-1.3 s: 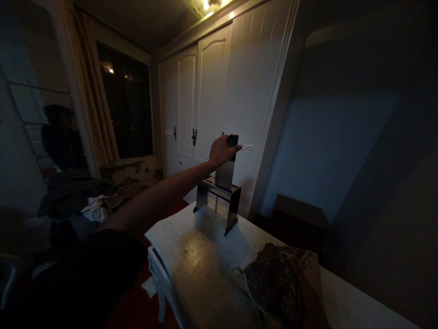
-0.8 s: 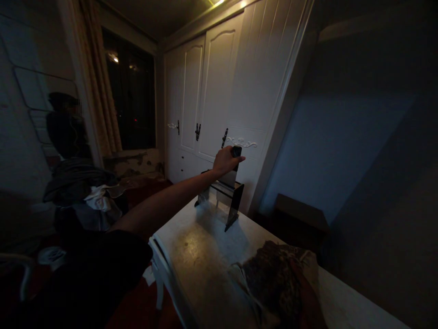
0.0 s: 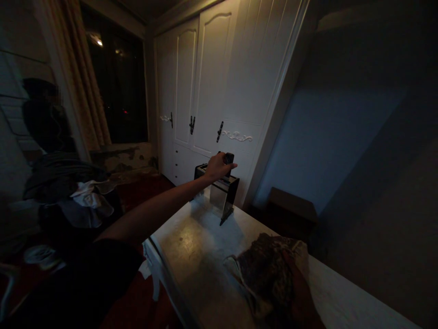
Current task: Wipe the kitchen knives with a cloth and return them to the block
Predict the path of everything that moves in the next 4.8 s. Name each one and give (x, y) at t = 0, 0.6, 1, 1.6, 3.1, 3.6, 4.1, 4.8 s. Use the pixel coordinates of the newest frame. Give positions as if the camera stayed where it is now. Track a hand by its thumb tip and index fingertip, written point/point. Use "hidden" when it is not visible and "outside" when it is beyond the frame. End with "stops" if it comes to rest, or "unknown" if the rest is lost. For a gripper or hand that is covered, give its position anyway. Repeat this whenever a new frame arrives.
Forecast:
black-handled honing steel: hidden (218, 163) (218, 163) (218, 170) (219, 124) (262, 187) (280, 215) (292, 256)
brown patterned cloth: (267, 271) (266, 271) (267, 271) (266, 271) (266, 270) (266, 268) (270, 266) (289, 274)
left hand: (236, 165)/(229, 162) (237, 170)/(230, 166) (236, 171)/(229, 166) (221, 160)/(217, 156) (229, 102)/(221, 102) (275, 162)/(265, 162) (268, 203)/(258, 202) (277, 251)/(272, 255)
right hand: (280, 250)/(267, 249) (280, 249)/(268, 250) (279, 250)/(268, 249) (279, 251)/(269, 249) (278, 251)/(268, 248) (280, 250)/(270, 246) (307, 255)/(280, 241) (319, 254)/(299, 240)

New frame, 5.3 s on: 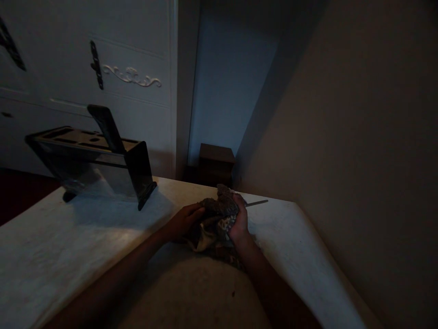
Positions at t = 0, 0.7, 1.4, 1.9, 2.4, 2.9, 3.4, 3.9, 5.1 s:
black-handled honing steel: (224, 209) (218, 207) (209, 205) (217, 204) (225, 202) (224, 203) (224, 200) (226, 203) (223, 194)
brown patterned cloth: (216, 222) (221, 220) (234, 218) (231, 216) (221, 219) (217, 221) (214, 221) (215, 220) (213, 224)
left hand: (206, 209)/(211, 213) (195, 211)/(200, 208) (191, 194)/(186, 204) (200, 208)/(196, 202) (202, 211)/(201, 206) (198, 205)/(198, 203) (198, 201)/(196, 212) (200, 202)/(200, 205) (198, 210)/(196, 204)
right hand: (231, 195)/(224, 194) (241, 195)/(236, 194) (258, 195)/(254, 192) (253, 193)/(249, 190) (221, 206)/(218, 202) (218, 208)/(218, 203) (220, 210)/(218, 207) (220, 209)/(217, 206) (228, 205)/(219, 207)

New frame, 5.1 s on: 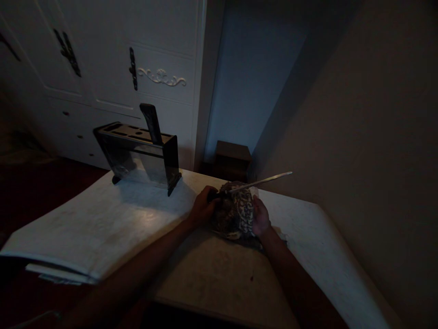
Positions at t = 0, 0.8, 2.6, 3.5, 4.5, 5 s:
black-handled honing steel: (243, 187) (257, 191) (254, 191) (248, 197) (237, 197) (234, 197)
left hand: (219, 200)/(218, 194) (229, 212)/(233, 202) (227, 206)/(226, 200) (219, 193)/(218, 194) (208, 185)/(209, 185) (204, 181)/(206, 183)
right hand: (249, 197)/(240, 199) (235, 206)/(239, 209) (235, 205)/(237, 204) (239, 203)/(236, 204) unknown

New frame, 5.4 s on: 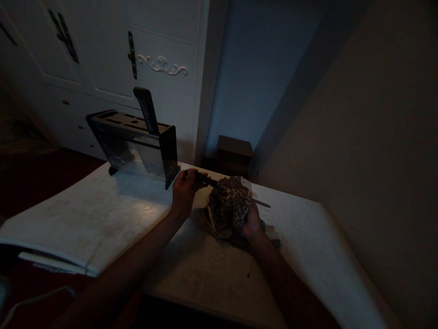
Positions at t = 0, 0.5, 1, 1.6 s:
black-handled honing steel: (224, 187) (218, 185) (233, 189) (218, 177)

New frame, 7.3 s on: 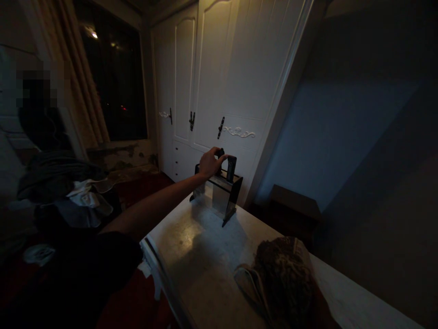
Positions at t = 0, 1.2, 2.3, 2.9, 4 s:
brown patterned cloth: (279, 279) (299, 277) (291, 290) hidden hidden
left hand: (226, 155)/(222, 153) (261, 271)/(265, 254) (259, 314)/(271, 306) (258, 321)/(263, 306) (257, 322)/(263, 317)
right hand: (296, 274)/(298, 267) (315, 265)/(310, 265) (292, 302)/(287, 281) unknown

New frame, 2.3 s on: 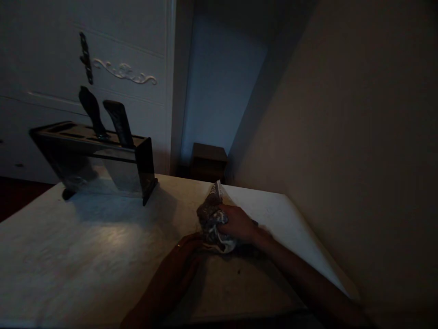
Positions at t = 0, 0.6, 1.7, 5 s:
black-handled cleaver: (127, 145) (127, 145) (127, 145) (309, 173)
black-handled honing steel: (102, 136) (102, 136) (102, 136) (286, 166)
brown patterned cloth: (216, 222) (316, 244) (318, 250) (322, 240)
steel and black knife block: (98, 164) (98, 164) (98, 164) (282, 185)
left hand: (198, 256)/(206, 242) (198, 262)/(200, 247) (197, 263)/(202, 254) (272, 177)/(258, 165)
right hand: (219, 227)/(213, 215) (329, 205)/(326, 205) (305, 229)/(313, 216) unknown

